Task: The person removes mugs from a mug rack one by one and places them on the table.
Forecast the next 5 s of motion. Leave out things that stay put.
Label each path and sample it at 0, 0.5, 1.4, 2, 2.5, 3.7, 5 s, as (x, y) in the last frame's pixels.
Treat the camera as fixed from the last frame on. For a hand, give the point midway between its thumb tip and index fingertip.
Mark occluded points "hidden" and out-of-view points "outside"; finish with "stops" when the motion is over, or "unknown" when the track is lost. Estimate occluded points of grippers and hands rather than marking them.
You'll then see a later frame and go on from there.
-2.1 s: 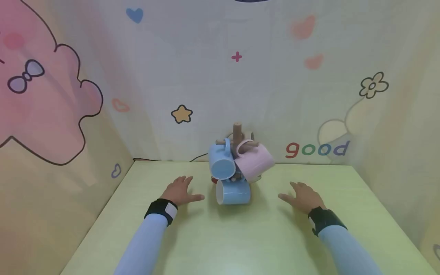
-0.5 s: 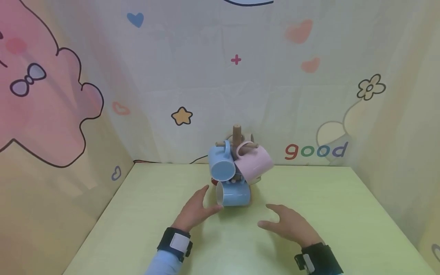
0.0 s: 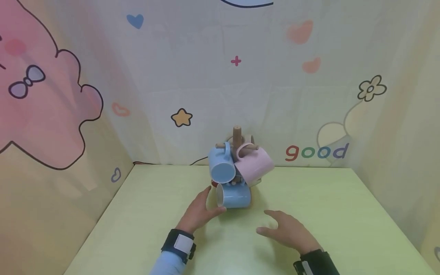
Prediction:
pink mug: (254, 165) (254, 165) (254, 165) (254, 165) (253, 165) (257, 165) (276, 197)
right hand: (262, 215) (260, 209) (263, 188) (268, 166) (263, 161) (267, 157) (284, 182)

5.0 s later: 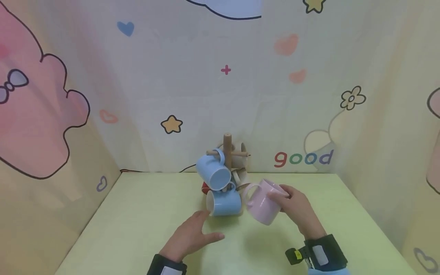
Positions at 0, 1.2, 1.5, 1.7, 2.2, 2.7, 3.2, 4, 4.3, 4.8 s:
pink mug: (266, 202) (251, 232) (248, 234) (247, 236) (247, 239) (247, 240) (246, 241) (244, 239) stops
left hand: (220, 218) (238, 232) (237, 237) (237, 238) (237, 241) (237, 240) (235, 241) stops
right hand: (273, 187) (252, 217) (249, 220) (247, 223) (247, 226) (248, 225) (246, 226) (249, 226) stops

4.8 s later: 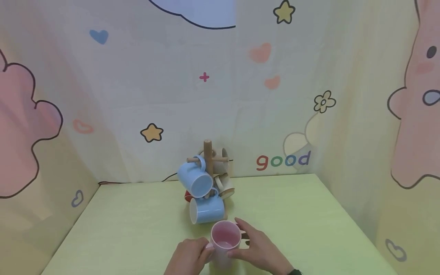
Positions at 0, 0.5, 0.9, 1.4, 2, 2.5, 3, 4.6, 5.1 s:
pink mug: (225, 244) (218, 243) (208, 241) (191, 241) (161, 234) (145, 233) (120, 236) hidden hidden
left hand: (217, 245) (211, 244) (201, 242) (184, 244) (157, 238) (143, 237) (120, 242) unknown
right hand: (233, 227) (238, 226) (246, 225) (261, 232) (266, 235) (266, 238) stops

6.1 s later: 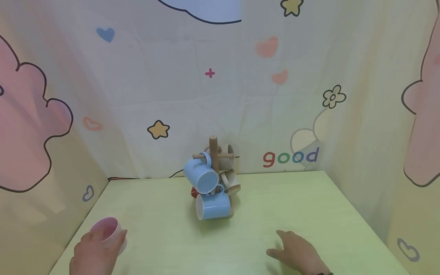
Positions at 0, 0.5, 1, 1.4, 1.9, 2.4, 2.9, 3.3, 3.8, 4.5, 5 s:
left hand: (128, 220) (151, 222) (166, 224) (174, 225) (179, 215) (183, 194) (186, 171) (190, 165) (193, 162) (198, 161) (201, 161)

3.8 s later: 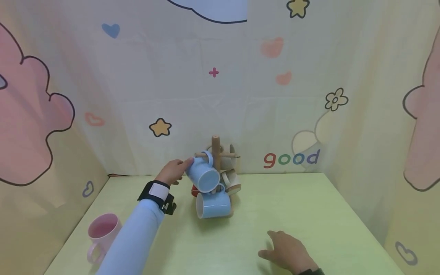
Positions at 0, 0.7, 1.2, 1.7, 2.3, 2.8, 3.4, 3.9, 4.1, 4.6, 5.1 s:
light blue mug: (203, 174) (203, 175) (204, 175) (203, 175) (203, 175) (196, 174) (191, 182) (198, 197) (199, 199) (204, 210) (210, 220)
left hand: (194, 161) (199, 160) (202, 160) (202, 161) (199, 160) (193, 159) (190, 165) (200, 176) (202, 178) (210, 190) (219, 203)
right hand: (264, 238) (266, 238) (265, 238) (266, 239) (265, 239) (262, 239) (261, 238) (260, 236) (259, 236) (257, 230) (249, 218)

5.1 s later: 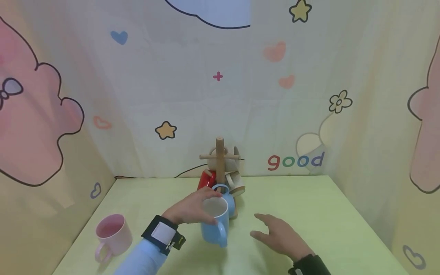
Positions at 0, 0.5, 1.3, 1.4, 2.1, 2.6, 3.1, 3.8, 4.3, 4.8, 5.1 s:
light blue mug: (214, 221) (224, 227) (231, 231) (231, 231) (238, 220) (240, 216) (239, 215) (235, 218) (230, 218) (219, 218) (211, 222)
left hand: (223, 204) (233, 214) (237, 218) (237, 217) (235, 199) (236, 217) (237, 224) (232, 227) (225, 226) (216, 224) (207, 227)
right hand: (254, 220) (242, 221) (236, 226) (235, 226) (241, 217) (244, 211) (243, 214) (240, 217) (239, 218) (252, 225) (263, 236)

